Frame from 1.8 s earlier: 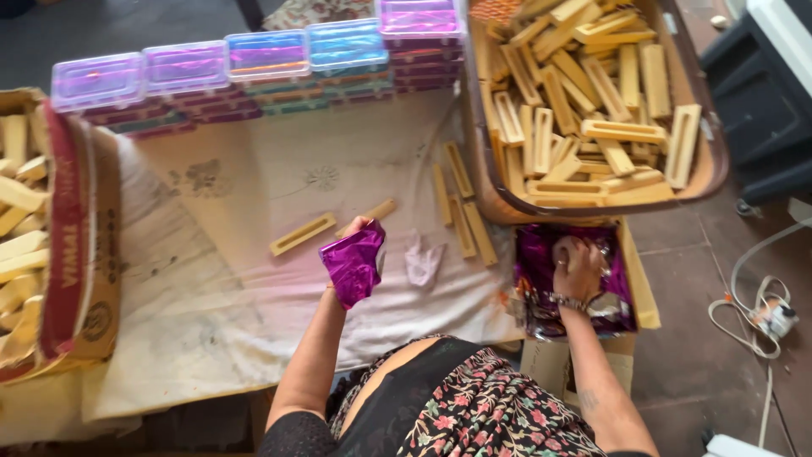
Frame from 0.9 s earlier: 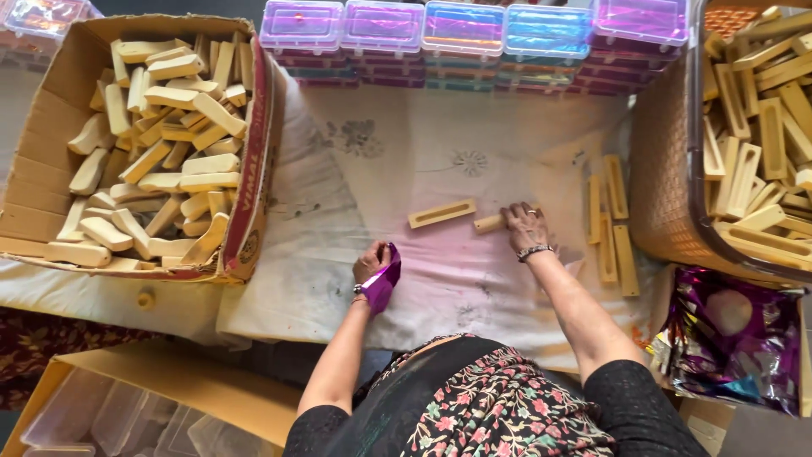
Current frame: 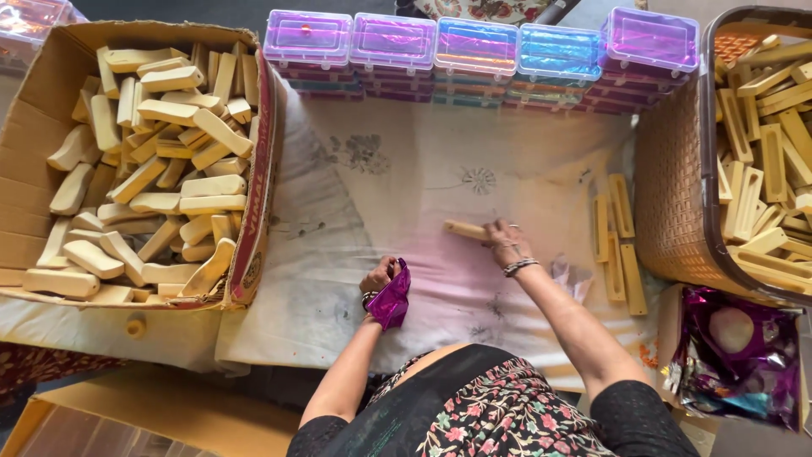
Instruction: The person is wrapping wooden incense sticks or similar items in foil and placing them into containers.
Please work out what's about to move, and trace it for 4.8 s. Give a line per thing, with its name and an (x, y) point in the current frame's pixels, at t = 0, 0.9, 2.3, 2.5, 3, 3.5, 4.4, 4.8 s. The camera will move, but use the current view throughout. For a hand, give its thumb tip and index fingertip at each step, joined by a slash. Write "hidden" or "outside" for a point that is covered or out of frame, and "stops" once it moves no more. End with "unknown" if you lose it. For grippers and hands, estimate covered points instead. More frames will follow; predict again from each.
purple and silver foil sheet: (391, 296) (387, 297) (463, 255) (451, 243) (406, 196) (442, 228) (436, 228) (451, 230)
slotted wooden holder: (472, 230) (542, 238) (542, 238) (542, 238) (533, 236) (534, 240) (589, 243) (568, 224)
slotted wooden holder: (475, 235) (534, 250) (534, 251) (534, 251) (527, 243) (529, 246) (582, 253) (562, 235)
left hand: (398, 262)/(395, 261) (397, 259)/(394, 258) (428, 228)/(433, 230) (412, 218)/(415, 218) (424, 208)/(421, 205) (462, 282)/(457, 275) (447, 280)/(459, 258) (461, 285)/(475, 253)
right hand: (487, 243)/(485, 228) (558, 290)/(570, 277) (502, 262)/(503, 253) (498, 263)/(499, 252) (531, 259)/(548, 239) (534, 262)/(550, 245) (559, 249)/(578, 249) (533, 241)/(545, 235)

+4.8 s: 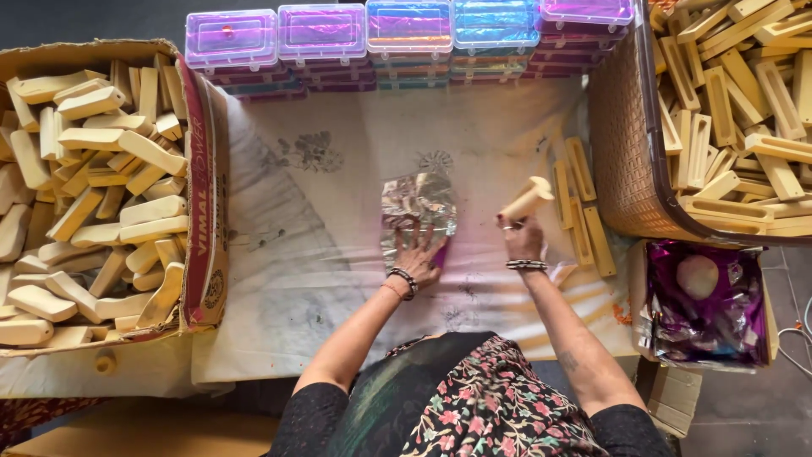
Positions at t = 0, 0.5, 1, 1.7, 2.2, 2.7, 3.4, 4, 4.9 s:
purple and silver foil sheet: (419, 216) (441, 216) (438, 215) (438, 215) (439, 219) (442, 196) stops
slotted wooden holder: (530, 194) (443, 216) (445, 231) (453, 233) (443, 234) (442, 236) (442, 230) (441, 230) hidden
slotted wooden holder: (525, 206) (441, 223) (445, 237) (456, 240) (444, 240) (442, 242) (443, 238) (441, 237) hidden
left hand: (436, 270)/(445, 235) (447, 255)/(439, 235) (428, 253)/(433, 227) (423, 236)/(426, 225) (430, 232)/(427, 229) (439, 207)/(439, 197) (431, 243)/(433, 219) (418, 237)/(424, 230) (421, 223)/(420, 221)
right hand: (498, 215)/(510, 208) (461, 238)/(460, 220) (461, 240)/(456, 222) (467, 243)/(458, 228) (471, 243)/(459, 225) (473, 242)/(459, 226) (462, 244)/(453, 223) (462, 239)/(454, 222) (474, 234)/(472, 210)

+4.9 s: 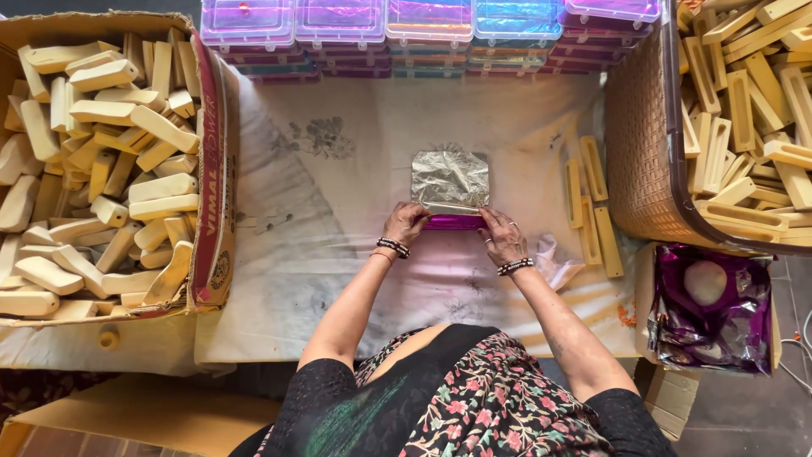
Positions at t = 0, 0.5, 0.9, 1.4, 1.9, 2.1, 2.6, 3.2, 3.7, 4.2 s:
purple and silver foil sheet: (450, 190) (452, 194) (452, 193) (447, 193) (447, 191) (450, 191) (450, 193) (449, 204) (450, 211) (452, 212)
right hand: (481, 231)/(481, 207) (482, 227)/(476, 216) (485, 224)/(476, 216) (471, 229)/(470, 213) (471, 222)/(468, 212) (473, 218)/(468, 209) (480, 219)/(467, 203) (469, 227)/(467, 213) (474, 232)/(469, 221) (463, 228)/(473, 218)

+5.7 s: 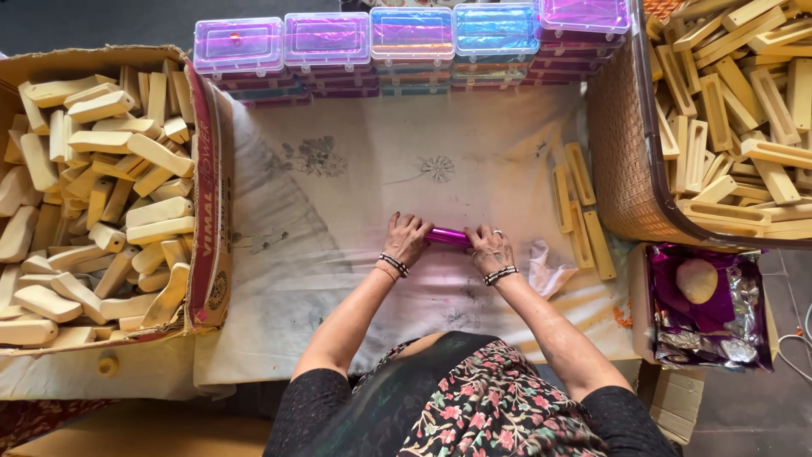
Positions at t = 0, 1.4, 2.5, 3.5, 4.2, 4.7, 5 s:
purple and silver foil sheet: (447, 236) (450, 226) (459, 253) (462, 254) (462, 254) (454, 255) (458, 224)
slotted wooden holder: (562, 199) (562, 199) (560, 173) (526, 176) (574, 214) (598, 229) (598, 229)
slotted wooden holder: (580, 174) (580, 174) (578, 154) (533, 162) (593, 209) (602, 221) (602, 221)
left hand: (428, 242)/(430, 227) (449, 233)/(443, 222) (442, 258)/(445, 243) (443, 258)/(448, 243) (443, 255)/(448, 242) (441, 256)/(446, 243) (439, 248)/(439, 218)
right hand: (468, 249)/(466, 229) (465, 252)/(464, 238) (554, 183)/(575, 176) (532, 185)/(531, 175) (568, 223)/(583, 202) (475, 269)/(467, 247) (486, 247)/(482, 231)

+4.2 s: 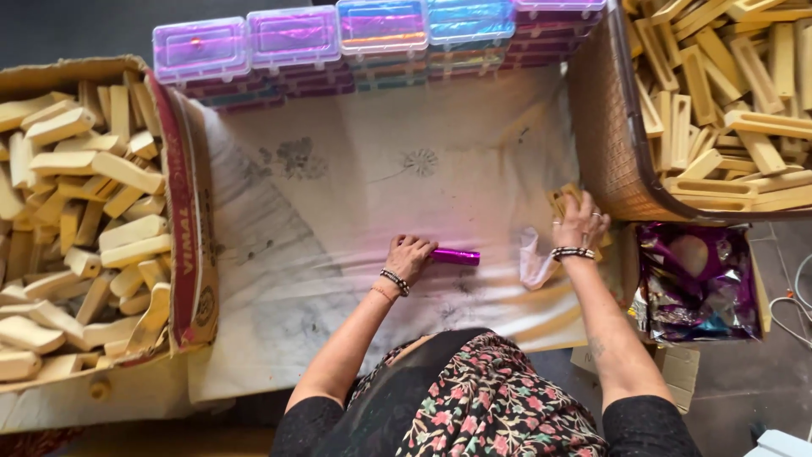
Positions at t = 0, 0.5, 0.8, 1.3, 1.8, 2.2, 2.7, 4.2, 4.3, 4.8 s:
purple and silver foil sheet: (450, 256) (443, 259) (445, 227) (553, 129) (562, 123) (560, 129) (562, 136) stops
small white rag: (534, 260) (534, 260) (534, 260) (534, 260) (534, 260) (534, 260) (534, 260) (513, 267) (495, 252) (505, 228)
slotted wooden holder: (561, 208) (585, 222) (585, 222) (585, 222) (585, 222) (585, 222) (553, 205) (434, 234) stops
slotted wooden holder: (579, 203) (588, 215) (588, 215) hidden hidden hidden (567, 200) (454, 245) (453, 244) (466, 244)
left hand: (433, 258)/(436, 245) (430, 260)/(434, 246) (428, 253)/(425, 222) (415, 259)/(406, 230) (415, 257)/(407, 227) (413, 257)/(405, 227) (411, 256)/(403, 228) (436, 258)/(426, 250) (439, 253)/(431, 248) (439, 253)/(444, 259)
right hand: (555, 218)/(569, 195) (465, 271)/(456, 249) (475, 248)/(469, 231) (555, 158)/(565, 154) (561, 154)/(572, 152) (568, 167)/(571, 161) (556, 220)/(573, 194) (511, 284)/(507, 269) (502, 269)/(494, 253) (504, 215)/(493, 221)

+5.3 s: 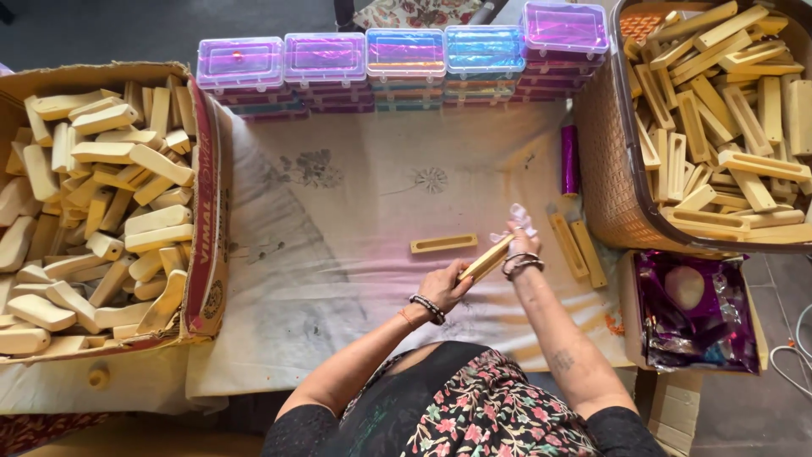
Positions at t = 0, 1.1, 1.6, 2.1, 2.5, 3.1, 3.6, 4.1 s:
small white rag: (520, 226) (456, 264) (502, 252) (521, 227) (495, 253) (452, 266) (473, 265) (474, 236)
slotted wooden holder: (444, 242) (444, 242) (444, 242) (444, 242) (401, 215) (483, 253) (468, 256) (470, 253)
slotted wooden holder: (487, 258) (479, 251) (468, 238) (475, 255) (443, 255) stops
left hand: (470, 278)/(466, 267) (456, 268)/(460, 279) (458, 260)/(450, 257) (458, 282)/(447, 268) (409, 245)/(391, 223) (458, 261)/(460, 279) (461, 267)/(451, 260) (454, 263)/(453, 279)
right hand: (510, 221)/(513, 224) (459, 271)/(457, 259) (522, 226)/(502, 234) (542, 198)/(526, 204) (487, 277)/(494, 250) (455, 269)/(455, 259) (477, 248)/(461, 258) (473, 246)/(478, 234)

